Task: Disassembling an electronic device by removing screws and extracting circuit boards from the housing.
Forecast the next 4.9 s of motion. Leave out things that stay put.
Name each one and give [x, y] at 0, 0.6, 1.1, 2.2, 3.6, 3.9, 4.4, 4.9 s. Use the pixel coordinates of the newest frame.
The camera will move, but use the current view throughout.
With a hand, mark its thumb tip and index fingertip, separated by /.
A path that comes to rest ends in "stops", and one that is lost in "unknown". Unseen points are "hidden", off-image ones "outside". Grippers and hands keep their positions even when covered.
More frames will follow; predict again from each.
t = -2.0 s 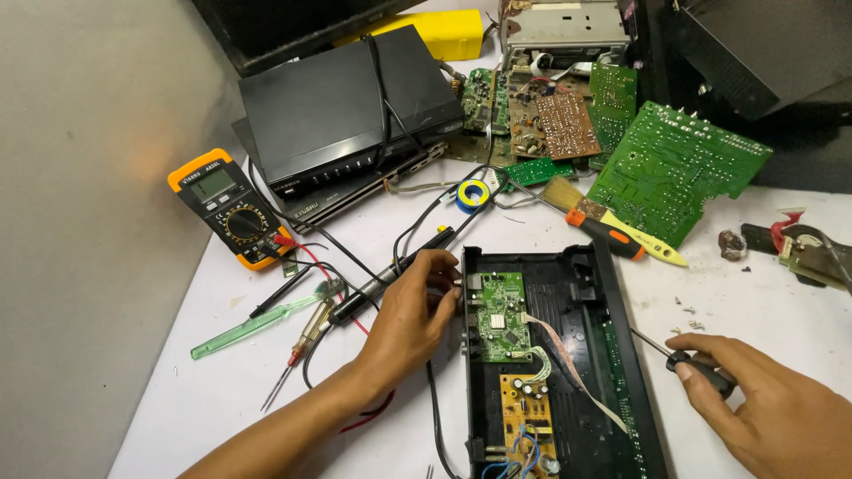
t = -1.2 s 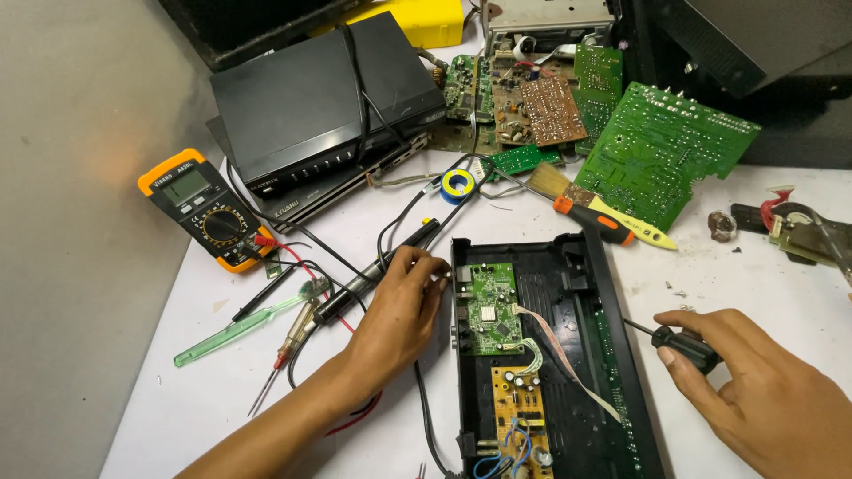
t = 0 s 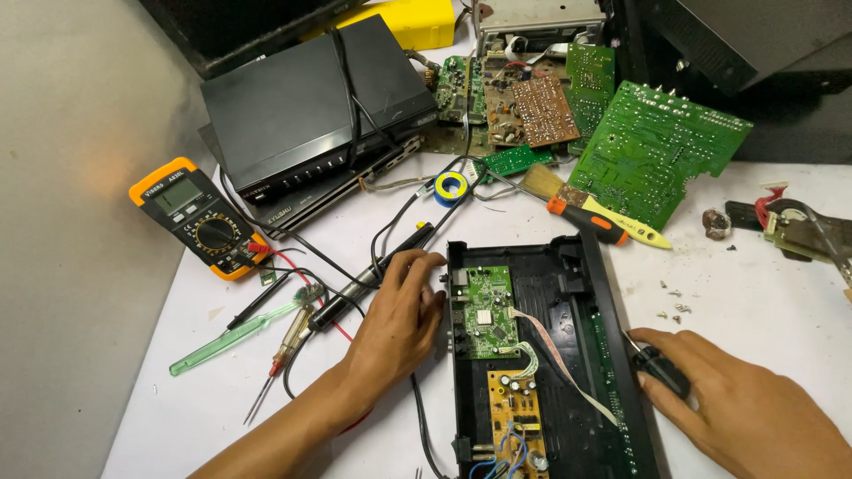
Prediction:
pink and white ribbon cable: [562, 365] [562, 365] [562, 365] [521, 316] hidden [528, 316] [521, 309] [513, 301]
left hand: [437, 295]/[444, 265] [437, 296]/[443, 273] [440, 296]/[443, 272] [438, 308]/[441, 270] [491, 329]/[448, 283] [490, 326]/[447, 283] [490, 330]/[449, 279] [488, 335]/[447, 283]
right hand: [646, 386]/[634, 335] [643, 393]/[633, 338] [642, 398]/[633, 337] [511, 329]/[512, 306] [517, 316]/[504, 296] [523, 311]/[511, 301] [506, 350]/[505, 322] [519, 350]/[505, 343]

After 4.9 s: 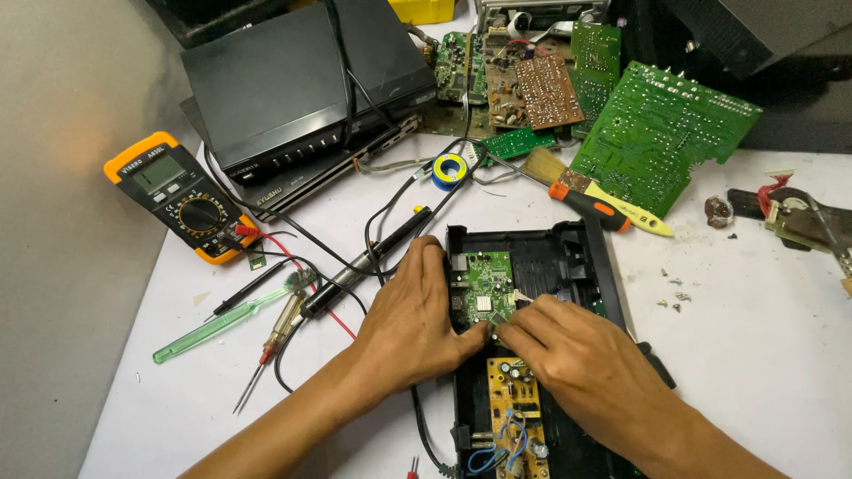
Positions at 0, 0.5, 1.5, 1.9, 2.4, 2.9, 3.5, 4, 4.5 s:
left hand: [488, 325]/[447, 271] [488, 324]/[446, 267] [487, 323]/[446, 268] [489, 322]/[447, 269] [490, 300]/[445, 264] [441, 273]/[437, 253] [443, 268]/[438, 242] [446, 266]/[438, 256] [436, 270]/[441, 244]
right hand: [521, 341]/[507, 333] [515, 344]/[514, 340] [510, 348]/[505, 346] [506, 345]/[503, 336] [552, 315]/[534, 299] [550, 303]/[539, 287] [521, 298]/[512, 274] [537, 280]/[522, 252] [532, 285]/[520, 257]

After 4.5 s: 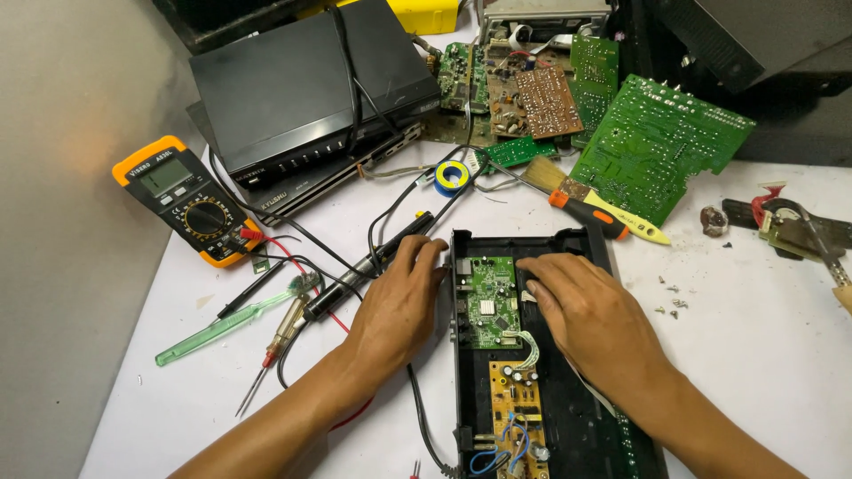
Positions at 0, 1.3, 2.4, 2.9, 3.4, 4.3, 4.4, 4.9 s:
black-handled screwdriver: [650, 370] [650, 370] [599, 261] [533, 228] [527, 235] [529, 229] [529, 228] [514, 241]
left hand: [438, 274]/[443, 249] [441, 278]/[446, 259] [403, 294]/[443, 257] [423, 281]/[441, 259] [439, 275]/[446, 256] [417, 287]/[442, 259] stops
right hand: [532, 289]/[521, 261] [587, 269]/[576, 239] [588, 253]/[589, 249] [523, 217]/[541, 224] [501, 220]/[545, 234] [505, 260]/[521, 253] [560, 264]/[526, 263] [560, 268]/[509, 264]

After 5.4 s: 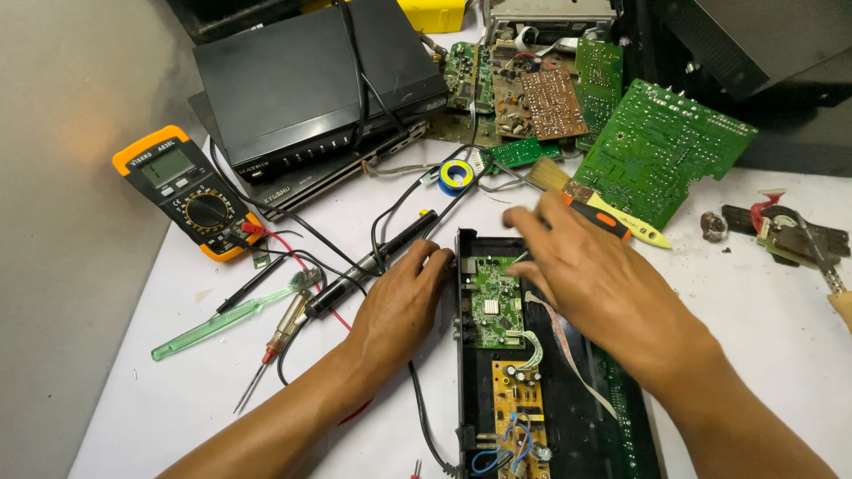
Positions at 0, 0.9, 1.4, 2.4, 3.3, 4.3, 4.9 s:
right hand: [513, 275]/[522, 237] [491, 259]/[544, 226] [509, 238]/[563, 218] [564, 252]/[523, 243] [520, 268]/[538, 248] [527, 245]/[556, 247] [539, 260]/[511, 253]

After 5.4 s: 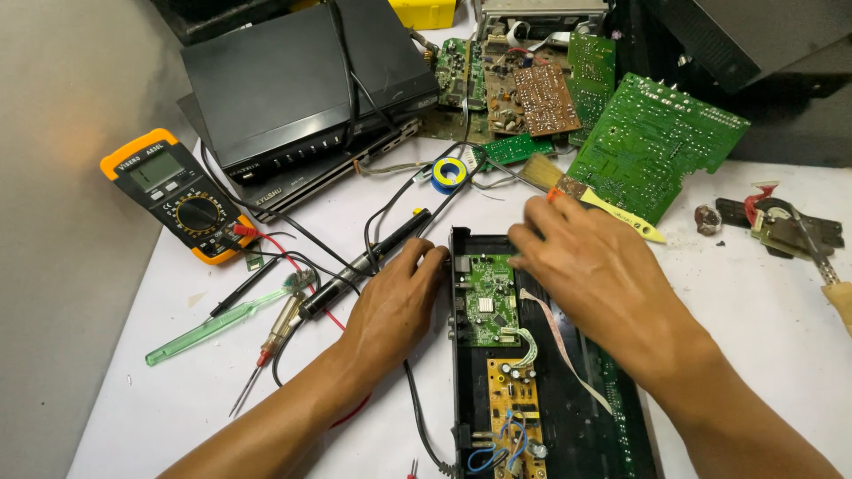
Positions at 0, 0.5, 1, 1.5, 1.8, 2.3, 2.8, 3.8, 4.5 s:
black-handled screwdriver: hidden [527, 237] [513, 255] [507, 250] [510, 251] [679, 285] [690, 298] hidden hidden
left hand: [424, 282]/[441, 258] [442, 281]/[445, 249] [439, 277]/[445, 260] [435, 278]/[443, 261] [440, 277]/[446, 258] [446, 276]/[445, 257] [445, 277]/[446, 253] [436, 281]/[442, 259] [436, 278]/[444, 257]
right hand: [517, 265]/[531, 246] [518, 256]/[548, 258] [508, 262]/[519, 257] [510, 257]/[522, 254] [515, 258]/[517, 252] [655, 289]/[667, 283] [662, 302]/[675, 291] [561, 347]/[547, 322] [545, 350]/[557, 354]

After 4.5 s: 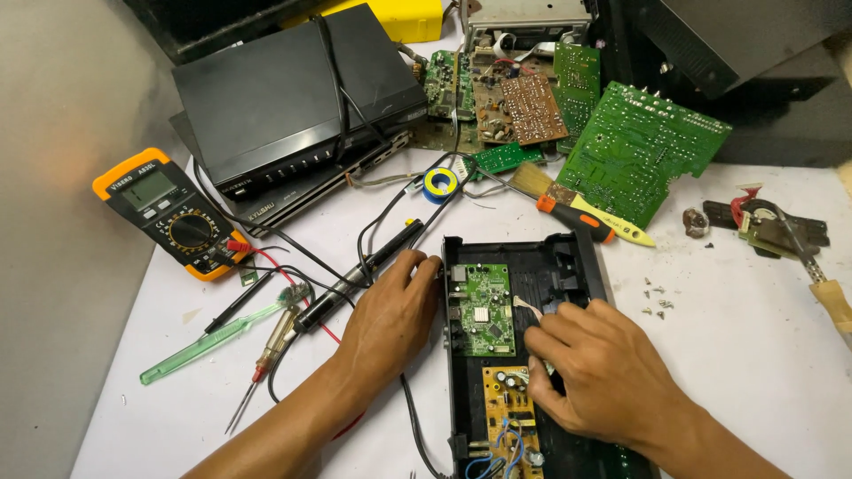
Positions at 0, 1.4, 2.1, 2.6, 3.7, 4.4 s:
right hand: [535, 357]/[547, 361] [513, 292]/[507, 281] stops

